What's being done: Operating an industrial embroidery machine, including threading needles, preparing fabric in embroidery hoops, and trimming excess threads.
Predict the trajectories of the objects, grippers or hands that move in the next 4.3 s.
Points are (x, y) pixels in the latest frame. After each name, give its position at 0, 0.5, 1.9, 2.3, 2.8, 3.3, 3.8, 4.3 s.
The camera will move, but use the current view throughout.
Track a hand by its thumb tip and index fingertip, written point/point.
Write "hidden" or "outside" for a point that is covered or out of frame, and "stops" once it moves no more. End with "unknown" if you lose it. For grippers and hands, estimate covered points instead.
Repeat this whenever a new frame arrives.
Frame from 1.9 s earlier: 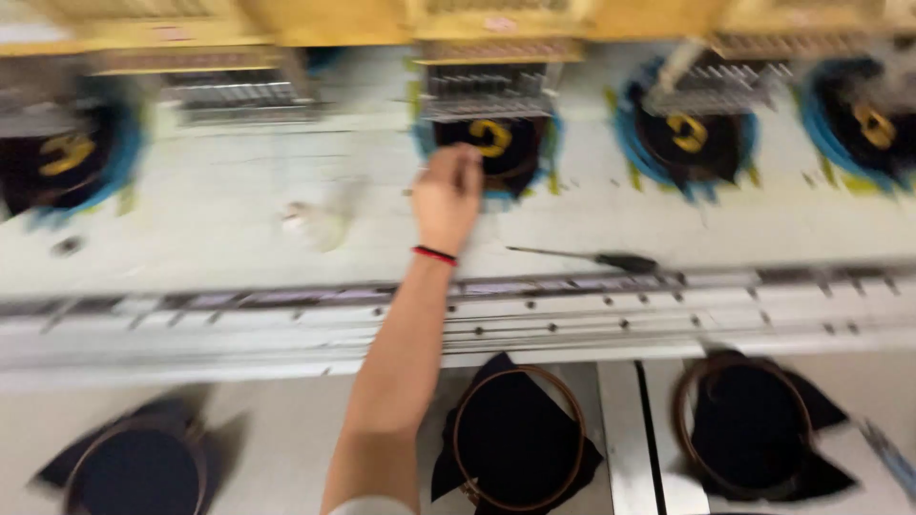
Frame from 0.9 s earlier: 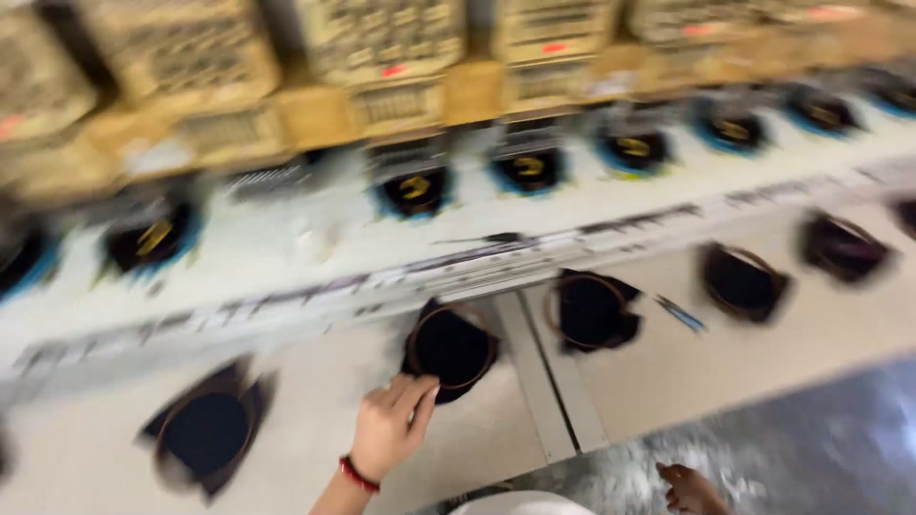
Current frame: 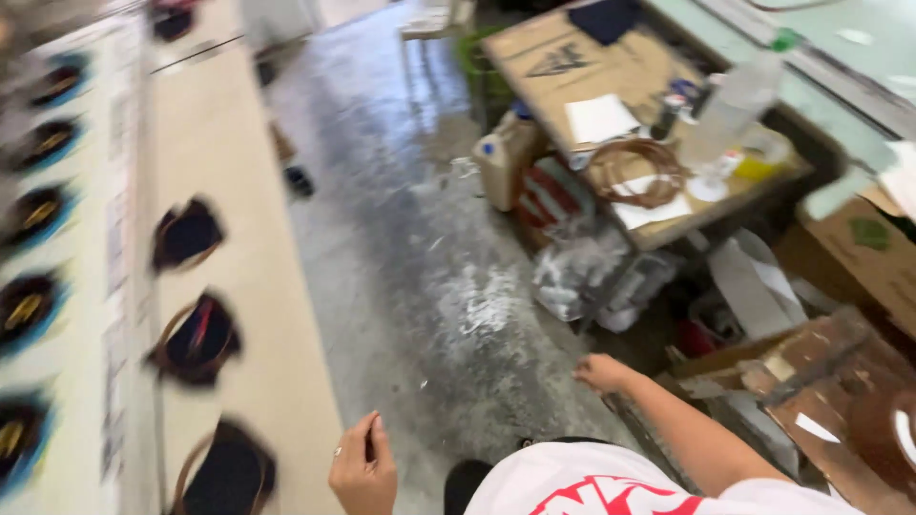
brown outer hoop ring: (638, 172) (636, 152) (577, 21) (585, 13) (586, 16) outside stops
brown inner hoop ring: (638, 172) (637, 156) (575, 45) (580, 42) (580, 49) (614, 53) (631, 64) (632, 56)
left hand: (374, 422)/(378, 418) (361, 196)/(359, 200) (562, 47)/(570, 45) (570, 40)/(576, 37) (556, 50)/(569, 38) (585, 23)/(595, 14) (591, 33)/(605, 29) (590, 35)/(599, 32)
right hand: (572, 374)/(579, 382) (610, 168)/(631, 165) (579, 38)/(603, 52) (585, 49)/(604, 54) (590, 66)/(605, 64) (626, 60)/(641, 64) (618, 71)/(633, 91) (612, 63)/(621, 79)

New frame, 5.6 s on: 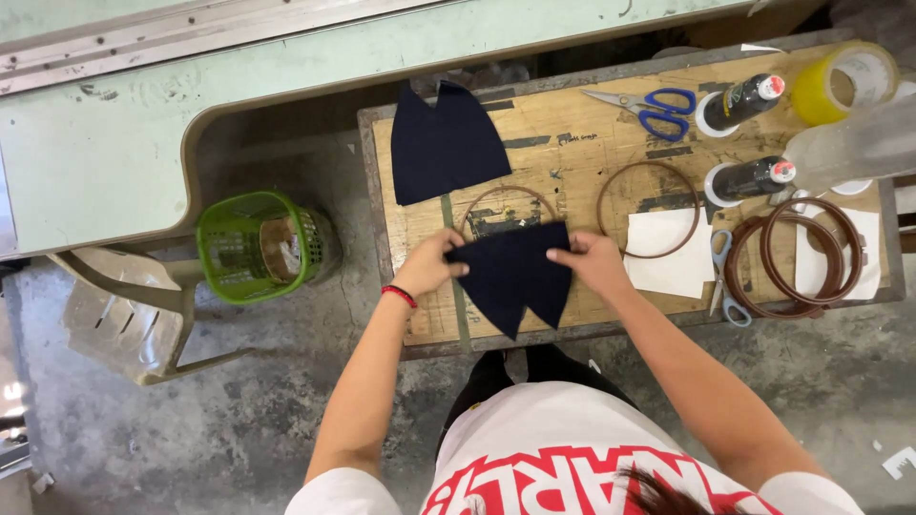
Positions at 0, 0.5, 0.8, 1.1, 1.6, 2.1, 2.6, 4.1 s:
brown inner hoop ring: (648, 209) (648, 209) (650, 209) (642, 200) (513, 234) stops
navy fabric piece: (512, 272) (508, 244) stops
left hand: (470, 272)/(463, 244) (461, 224)/(443, 209) (462, 226)/(443, 210) (461, 228)/(442, 209) (454, 218)/(438, 205) (461, 249)/(461, 229) (485, 264)/(460, 220) (488, 284)/(461, 227)
right hand: (542, 258)/(552, 250) (547, 226)/(567, 218) (610, 250)/(630, 235) (622, 254)/(623, 254) (526, 284)/(525, 262) (561, 247)/(566, 218) (533, 269)/(552, 223) (532, 272)/(538, 255)

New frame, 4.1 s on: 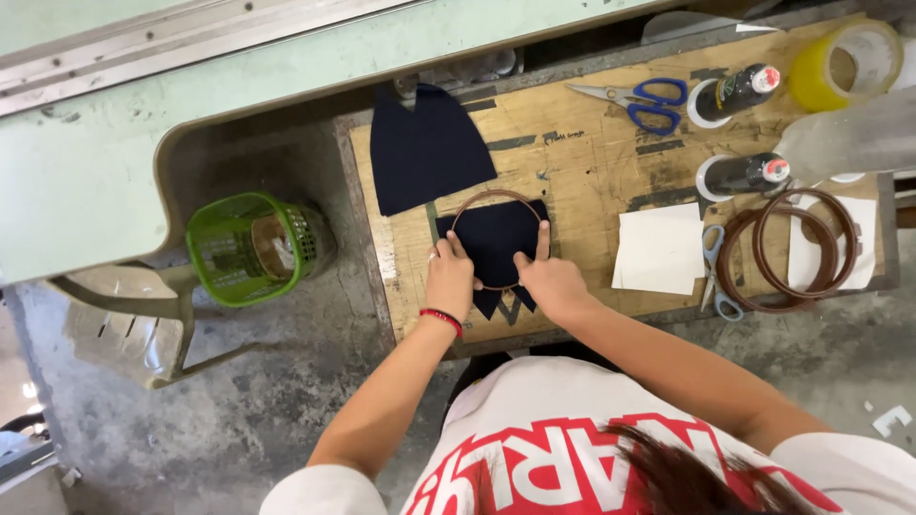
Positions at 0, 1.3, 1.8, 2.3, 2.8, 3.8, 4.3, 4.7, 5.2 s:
brown outer hoop ring: (498, 240) (497, 243) (495, 243) (479, 291) (460, 310) (750, 436) outside outside outside
brown inner hoop ring: (498, 240) (497, 242) (495, 242) (480, 289) (461, 308) (747, 430) outside outside outside
navy fabric piece: (497, 249) (497, 250) (497, 250) (483, 293) (465, 310) (736, 426) outside outside outside
left hand: (481, 289)/(450, 233) (457, 217)/(453, 210) (456, 223)/(445, 215) (449, 263)/(445, 247) (416, 321)/(404, 300) unknown
right hand: (523, 279)/(529, 262) (524, 211)/(539, 216) (521, 214)/(532, 213) (491, 249)/(487, 234) (473, 244)/(469, 236) (717, 465)/(750, 439) outside outside outside

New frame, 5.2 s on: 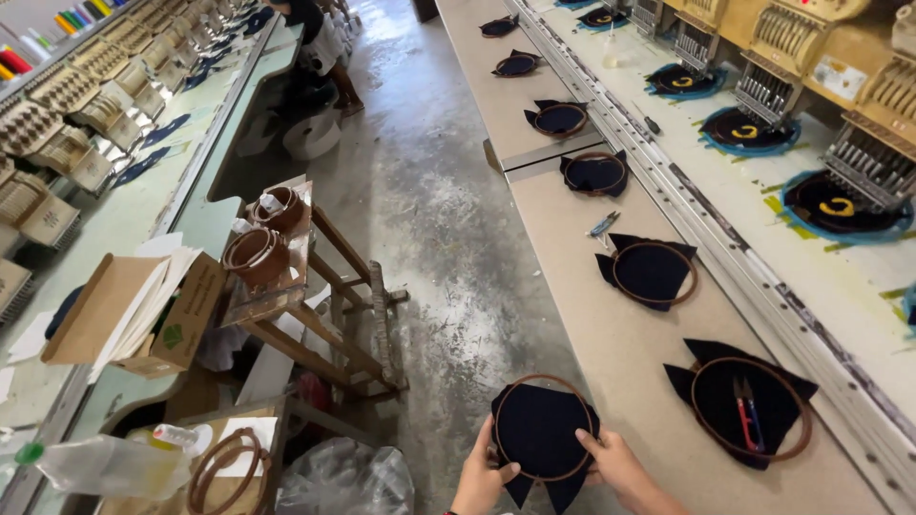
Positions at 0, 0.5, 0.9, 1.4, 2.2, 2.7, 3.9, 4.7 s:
brown outer hoop ring: (544, 428) (709, 377) hidden hidden hidden hidden hidden hidden
brown inner hoop ring: (544, 428) (709, 377) hidden hidden hidden hidden hidden hidden
navy fabric piece: (544, 436) (707, 375) hidden hidden hidden hidden hidden hidden
brown two-ring embroidery hoop: (229, 469) (229, 469) (229, 469) (228, 480) outside outside outside outside
left hand: (516, 460)/(489, 414) (471, 448)/(467, 430) outside outside outside outside outside outside
right hand: (578, 427)/(573, 426) (604, 426)/(585, 427) (423, 459)/(423, 462) outside/(223, 503) outside outside outside outside

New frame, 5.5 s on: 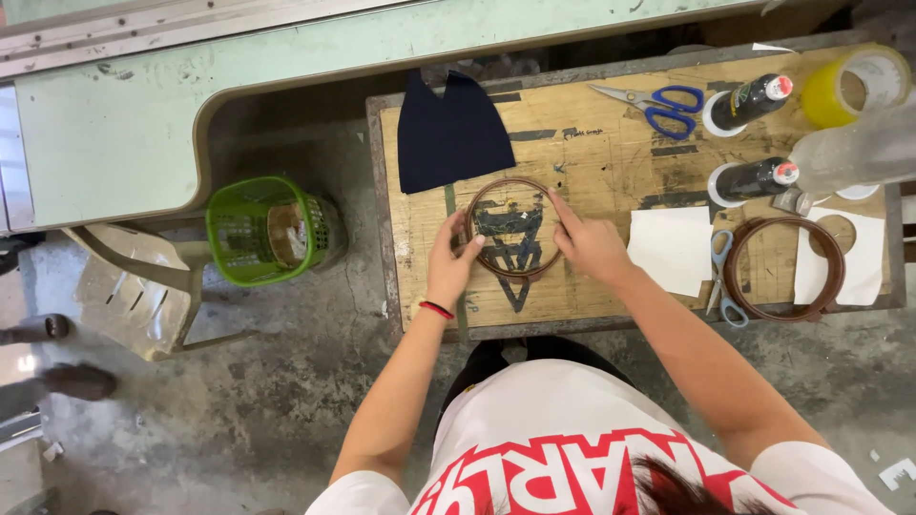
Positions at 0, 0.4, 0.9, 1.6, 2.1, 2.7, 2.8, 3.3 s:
brown two-ring embroidery hoop: (514, 227) (529, 226) (516, 213) (519, 210) (516, 208) stops
left hand: (482, 239)/(458, 210) (479, 240)/(482, 223) (476, 244)/(473, 225) stops
right hand: (558, 231)/(547, 195) (574, 219)/(573, 188) (566, 246)/(567, 240) (566, 238)/(575, 236) (568, 241)/(564, 229) (559, 236)/(565, 229) stops

